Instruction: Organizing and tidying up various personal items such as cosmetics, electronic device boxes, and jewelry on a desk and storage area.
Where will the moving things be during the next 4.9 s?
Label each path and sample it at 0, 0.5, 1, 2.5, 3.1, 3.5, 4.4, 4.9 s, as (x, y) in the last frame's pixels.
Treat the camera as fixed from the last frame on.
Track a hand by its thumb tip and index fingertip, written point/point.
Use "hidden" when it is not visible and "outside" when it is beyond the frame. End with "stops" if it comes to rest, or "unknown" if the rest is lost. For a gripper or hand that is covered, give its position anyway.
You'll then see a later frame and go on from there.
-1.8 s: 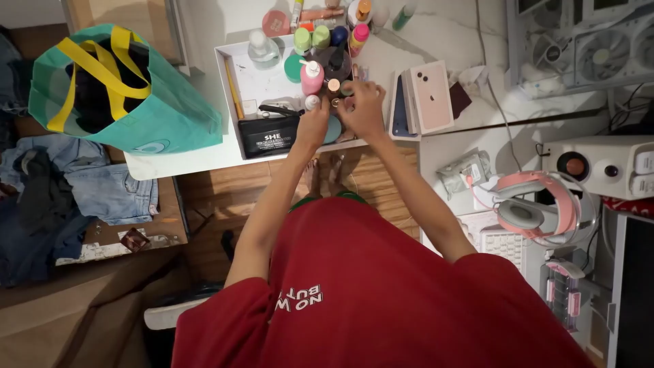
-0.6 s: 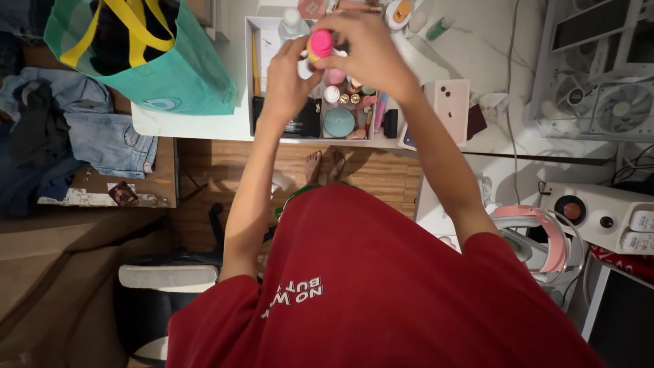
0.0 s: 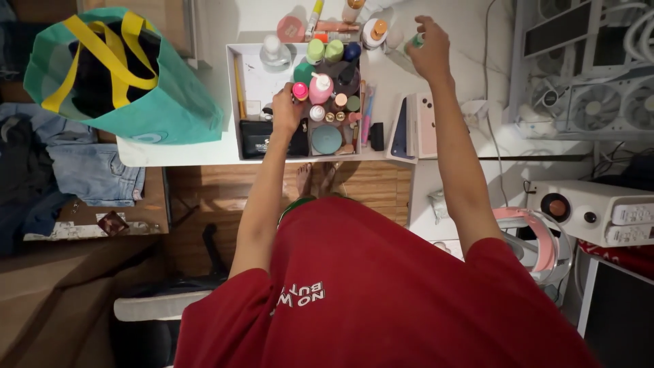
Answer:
yellow bottle with hot pink cap: (299, 93) (286, 89) stops
round white jar: (373, 34) (370, 35) (365, 33) (238, 60) hidden hidden (214, 38) (214, 38)
small bottle with orange cap: (379, 29) (375, 33) hidden hidden hidden (257, 70) stops
round pink compact: (291, 29) (291, 29) (291, 29) (291, 29) (291, 29) (286, 41) outside (197, 33)
amber bottle with metallic cap: (353, 9) (353, 9) (353, 9) (353, 9) (353, 9) (353, 9) (342, 12) outside
left hand: (303, 98)/(295, 88) (279, 107)/(281, 82) (257, 104)/(251, 85) (243, 75)/(234, 53) (275, 22)/(274, 3) (279, 55)/(283, 33) outside (191, 37)/(184, 30)
right hand: (409, 44)/(416, 18) (372, 54)/(370, 20) (368, 47)/(367, 20) (254, 91)/(249, 76) (276, 87)/(278, 75) (242, 105)/(247, 82) (328, 17)/outside outside

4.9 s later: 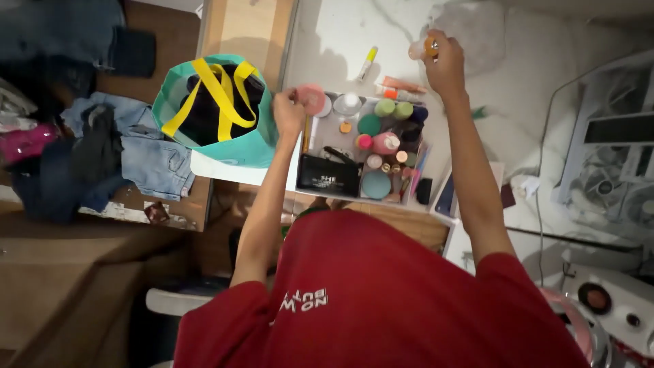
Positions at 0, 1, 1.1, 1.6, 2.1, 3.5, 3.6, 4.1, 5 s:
round pink compact: (310, 99) (321, 117) stops
amber bottle with metallic cap: (429, 49) hidden hidden hidden (341, 131) stops
small green bottle: (478, 112) (478, 112) (478, 112) (478, 112) (478, 112) (443, 73) (403, 83) (333, 154) (333, 144)
small clear bottle with white cap: (460, 123) (460, 123) (460, 123) (460, 123) hidden (396, 61) (359, 73) (321, 134) (320, 134)
left hand: (304, 101)/(299, 95) (309, 110)/(306, 109) (309, 112)/(306, 111) (327, 90)/(325, 79) (470, 108)/(486, 83) (406, 71)/(398, 55) (367, 78)/(359, 63) (323, 139)/(320, 123) (312, 133)/(316, 129)
right hand: (424, 54)/(430, 33) (329, 148)/(327, 144) (331, 145)/(327, 139) (335, 136)/(334, 125) (514, 121)/(535, 98) (461, 76)/(471, 72) (421, 84)/(428, 76) (338, 151)/(327, 146) (328, 150)/(326, 137)

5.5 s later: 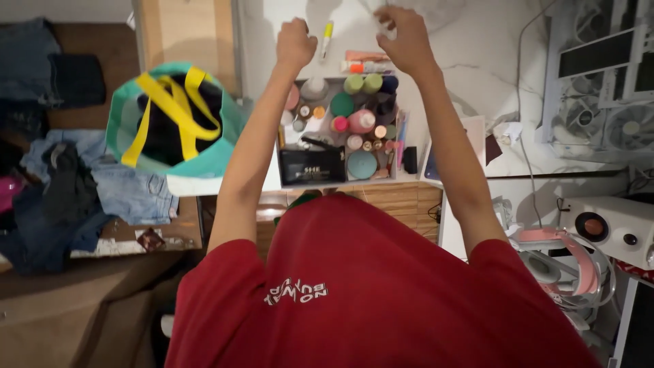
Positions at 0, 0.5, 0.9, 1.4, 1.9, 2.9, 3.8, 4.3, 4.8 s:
white tube with yellow cap: (326, 40) (329, 34) (336, 40) (313, 28) (332, 73) hidden hidden (332, 94) (332, 94)
white tube with orange cap: (363, 67) (363, 67) (361, 59) (373, 22) (344, 71) hidden hidden (340, 93) (340, 93)
peach cosmetic tube: (366, 56) (366, 56) (366, 56) (366, 56) (366, 56) hidden (363, 52) (378, 50) (333, 77)
small pale cosmetic tube: hidden (349, 67) (349, 67) (349, 67) (349, 67) (349, 67) (356, 48) (360, 37) (296, 70)
left hand: (312, 40)/(303, 33) (327, 46)/(326, 38) (331, 51)/(327, 39) (320, 34)/(308, 20) (330, 78)/(332, 70) (329, 82)/(328, 78) (353, 68)/(357, 67) (350, 50)/(350, 39) (309, 80)/(299, 74)
right hand: (375, 39)/(377, 16) (376, 74)/(374, 47) (373, 64)/(368, 55) (369, 39)/(376, 16) (342, 77)/(341, 66) (350, 74)/(345, 60) (377, 64)/(378, 57) (396, 45)/(395, 39) (352, 66)/(348, 68)

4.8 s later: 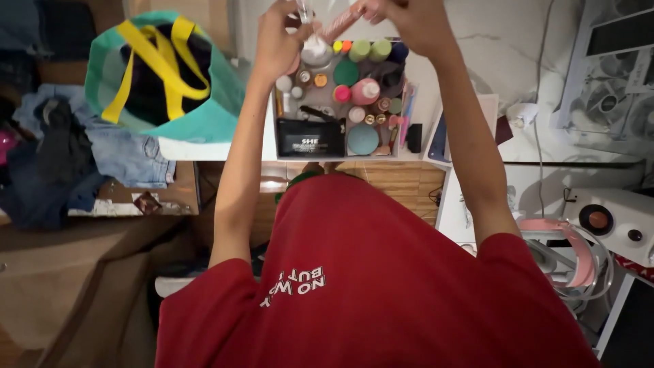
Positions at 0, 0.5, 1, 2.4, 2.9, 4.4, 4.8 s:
peach cosmetic tube: (345, 21) (340, 55) hidden hidden hidden hidden hidden
small pale cosmetic tube: (305, 12) (323, 65) hidden hidden hidden hidden hidden
small clear lip gloss tube: hidden hidden hidden (385, 62) (383, 61) (385, 38) (348, 108)
left hand: (319, 27)/(307, 18) (329, 75)/(327, 59) (321, 80)/(329, 53) (359, 52)/(362, 55) (364, 62)/(367, 53) (394, 59)/(395, 36) (355, 141)/(355, 119)
right hand: (367, 8)/(363, 11) (347, 50)/(340, 42) (341, 55)/(338, 50) (400, 57)/(398, 49) (398, 60)/(396, 52) (399, 61)/(397, 42) (354, 147)/(356, 121)

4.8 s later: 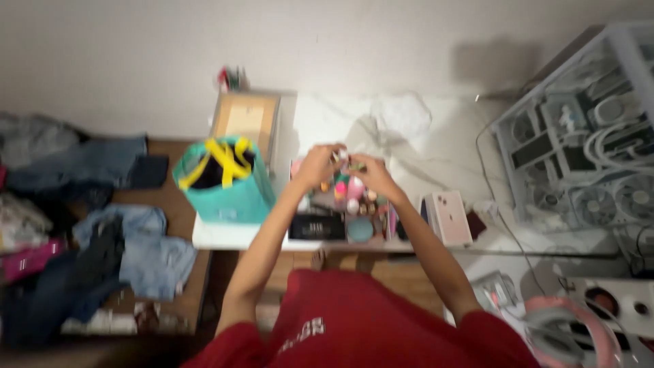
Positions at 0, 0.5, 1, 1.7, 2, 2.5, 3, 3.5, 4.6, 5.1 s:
small clear lip gloss tube: (342, 158) (328, 176) hidden hidden hidden hidden hidden hidden hidden hidden
pink and blue packaged toothbrush: (391, 220) (391, 220) (391, 220) (391, 220) (391, 220) (391, 215) (401, 190) (364, 178) (318, 209) (306, 215)
slim peach makeup stick: hidden hidden hidden hidden hidden hidden hidden (398, 201) (316, 190) (312, 197)
left hand: (346, 162)/(345, 150) (330, 181)/(329, 170) (324, 189)/(330, 184) (318, 193)/(321, 184) (331, 186)/(336, 176) (395, 218)/(396, 213) (408, 193)/(403, 196) (369, 174)/(369, 176) (311, 217)/(318, 204) (319, 225)/(315, 210)
right hand: (346, 174)/(347, 159) (357, 183)/(350, 170) (365, 189)/(358, 181) (438, 206)/(435, 198) (415, 220)/(416, 212) (392, 215)/(399, 215) (408, 200)/(405, 198) (392, 200)/(397, 194) (329, 202)/(320, 192) (325, 207)/(320, 204)

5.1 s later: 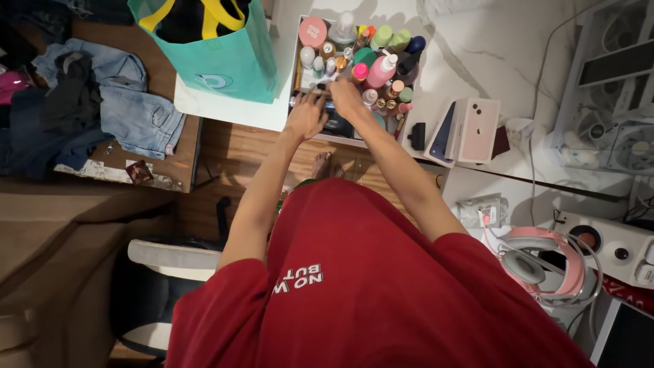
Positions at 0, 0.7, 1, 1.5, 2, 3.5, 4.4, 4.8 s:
white cosmetics box: (355, 82) (355, 82) (355, 82) (355, 82) (355, 82) (380, 98) (389, 104) (384, 109)
pink and blue packaged toothbrush: (312, 101) (334, 98) (334, 98) (336, 93) (372, 114) stops
slim peach makeup stick: (325, 82) (367, 81) stops
small black case: (417, 136) (417, 136) (417, 136) (430, 122) (385, 125) (404, 139) stops
left hand: (324, 114)/(323, 95) (322, 105)/(324, 86) (322, 113)/(327, 85) (336, 105)/(342, 85) (373, 129)/(379, 113) (316, 123)/(320, 105) (325, 129)/(329, 109) (321, 133)/(322, 113)
right hand: (336, 93)/(329, 88) (380, 110)/(371, 99) (438, 129)/(443, 117) (423, 128)/(435, 121) (392, 136)/(385, 118) (431, 150)/(428, 152) (481, 152)/(479, 150) (522, 126)/(531, 133)

